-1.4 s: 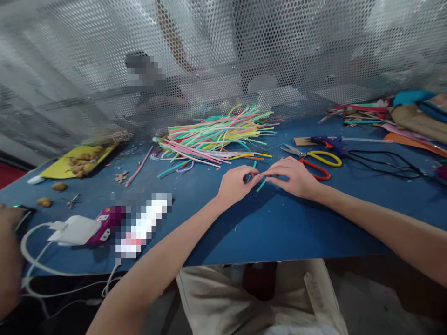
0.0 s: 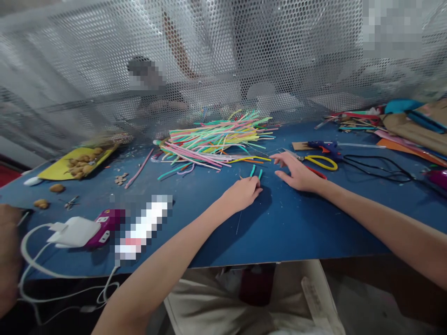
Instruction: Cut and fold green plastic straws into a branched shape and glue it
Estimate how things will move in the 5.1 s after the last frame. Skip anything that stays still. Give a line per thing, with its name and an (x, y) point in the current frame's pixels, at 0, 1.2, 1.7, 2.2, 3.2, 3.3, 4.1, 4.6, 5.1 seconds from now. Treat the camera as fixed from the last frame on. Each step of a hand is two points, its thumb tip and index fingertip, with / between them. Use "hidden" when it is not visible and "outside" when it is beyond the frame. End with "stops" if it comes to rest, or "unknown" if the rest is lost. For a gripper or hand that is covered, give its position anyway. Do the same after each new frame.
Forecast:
short green straw piece: (260, 175) (270, 164) (270, 162) (263, 176) (265, 170) (266, 162) (268, 154) (270, 152) (300, 133)
long green straw: hidden hidden hidden (210, 140) (186, 86) (194, 81) (231, 141) (239, 126) (220, 137)
left hand: (260, 190)/(257, 188) (250, 175)/(251, 175) (239, 168)/(239, 165) (218, 147)/(218, 144) (159, 61)/(160, 64) (147, 46)/(150, 49) (221, 114)/(214, 111) (205, 119)/(207, 120) (215, 140)/(214, 143)
right hand: (277, 173)/(270, 160) (282, 170)/(279, 170) (281, 174)/(276, 168) (279, 182)/(268, 173) (281, 169)/(279, 171) (281, 167)/(281, 170) (279, 166)/(279, 173) (278, 168)/(275, 173) (289, 156)/(285, 162)

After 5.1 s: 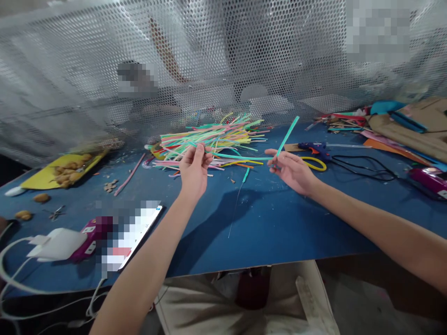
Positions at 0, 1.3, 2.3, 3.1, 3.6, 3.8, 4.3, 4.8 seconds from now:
short green straw piece: (287, 137) (246, 188) (251, 169) (257, 179) (257, 180) (258, 181) stops
long green straw: (210, 142) (223, 161) (201, 171) hidden hidden hidden (206, 165) (206, 165)
left hand: (203, 146)/(204, 149) (192, 146)/(194, 149) (242, 168)/(245, 177) (250, 185)/(250, 180) stops
right hand: (277, 160)/(275, 166) (261, 190)/(262, 193) (265, 179)/(266, 185) (270, 180)/(270, 183) (263, 183)/(262, 183) (262, 184)/(262, 186) (261, 188)/(264, 190) (259, 187)/(261, 189)

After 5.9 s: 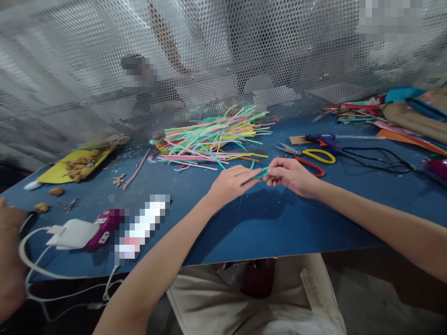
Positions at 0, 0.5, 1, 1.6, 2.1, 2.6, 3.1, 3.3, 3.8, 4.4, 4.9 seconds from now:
short green straw piece: (261, 173) (350, 254) hidden hidden hidden hidden hidden hidden hidden hidden hidden
long green straw: (210, 156) (210, 156) (210, 156) (210, 161) (219, 169) (223, 170) (233, 170) (234, 172) (242, 177) stops
left hand: (257, 182)/(262, 173) (259, 180)/(261, 178) (255, 179)/(256, 178) (220, 169)/(225, 167) (246, 172)/(248, 172) (257, 176)/(257, 174) (253, 172)/(254, 171) (256, 175)/(257, 173) (259, 176)/(261, 179) (261, 181)/(262, 185) (258, 178)/(261, 184)
right hand: (267, 172)/(272, 174) (266, 175)/(267, 172) (270, 172)/(269, 172) (270, 174)/(270, 174) (266, 172)/(261, 164) (265, 178)/(266, 182) (266, 176)/(267, 175) (266, 178)/(270, 178) (265, 180)/(269, 179) (268, 180)/(264, 178) (268, 176)/(264, 174)

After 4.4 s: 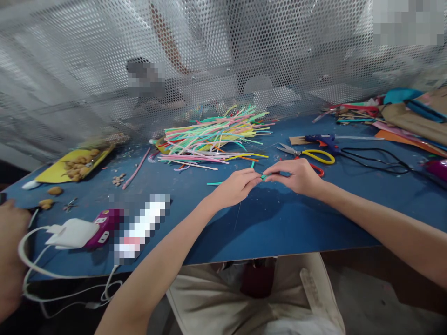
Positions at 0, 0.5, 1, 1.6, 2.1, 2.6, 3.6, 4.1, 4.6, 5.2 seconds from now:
long green straw: (243, 179) (242, 179) (242, 181) (241, 180) (242, 180) (243, 178) (235, 178) (234, 181) (234, 184) (233, 185)
left hand: (261, 181)/(262, 185) (258, 178)/(262, 184) (262, 176)/(262, 188) (257, 181)/(256, 187) (257, 181)/(257, 185) (251, 178)/(255, 183) (261, 177)/(261, 172) (258, 177)/(258, 179) (261, 179)/(262, 183) (261, 181)/(262, 185)
right hand: (268, 180)/(264, 178) (268, 175)/(264, 174) (270, 175)/(262, 171) (267, 177)/(264, 176) (266, 177)/(267, 179) (269, 170)/(270, 173) (267, 171)/(268, 175) (267, 177)/(261, 172) (272, 179)/(264, 174) (271, 180)/(263, 179)

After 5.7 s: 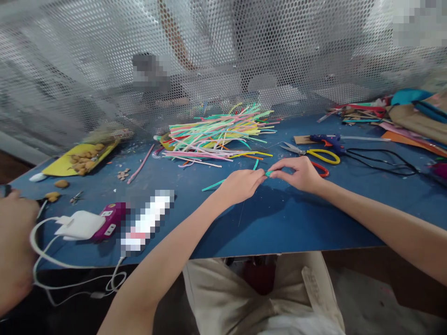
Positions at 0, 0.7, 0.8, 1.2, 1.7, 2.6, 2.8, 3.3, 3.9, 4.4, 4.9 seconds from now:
scissors with red and yellow handles: (310, 156) (310, 156) (310, 156) (310, 156) (310, 156) (310, 156) (310, 156) (310, 156) (306, 157) (304, 155) (324, 129)
long green straw: (239, 178) (248, 169) (247, 170) (250, 168) (251, 167) (250, 174) (248, 173) (239, 171) (224, 168) (225, 159) (226, 166)
left hand: (264, 179)/(260, 182) (169, 185)/(162, 169) unknown
right hand: (271, 176)/(269, 174) (279, 161)/(279, 165) (279, 161)/(279, 165) (283, 159)/(283, 163) (285, 159)/(285, 162) (275, 171)/(275, 173) (280, 168)/(280, 169) (277, 166)/(277, 166) (310, 165)/(315, 155) (310, 163)/(307, 150) (307, 136)/(316, 133)

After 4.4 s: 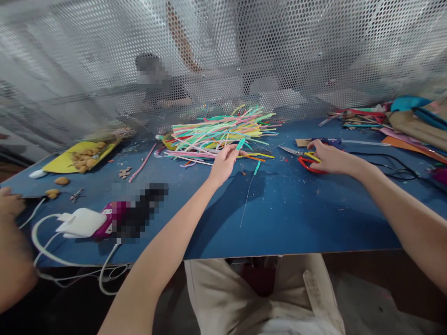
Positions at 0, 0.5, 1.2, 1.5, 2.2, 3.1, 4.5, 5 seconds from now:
scissors with red and yellow handles: (305, 158) (326, 132) (319, 138) (330, 140) (309, 146) (302, 151) (297, 156) (299, 170)
long green straw: (228, 160) (229, 167) (234, 166) (222, 175) (223, 163) (245, 181) (241, 186) (242, 188)
left hand: (238, 153)/(241, 150) (251, 155)/(250, 160) (250, 161)/(248, 165) (245, 176)/(241, 174) (246, 157)/(240, 158) (269, 173)/(266, 175) (274, 179)/(267, 175) (275, 176)/(265, 190)
right hand: (311, 166)/(308, 153) (308, 139)/(318, 136) (298, 145)/(301, 152) (315, 138)/(319, 146) (302, 144)/(294, 159) (278, 170)/(275, 156) (275, 172)/(290, 171) (275, 179)/(278, 172)

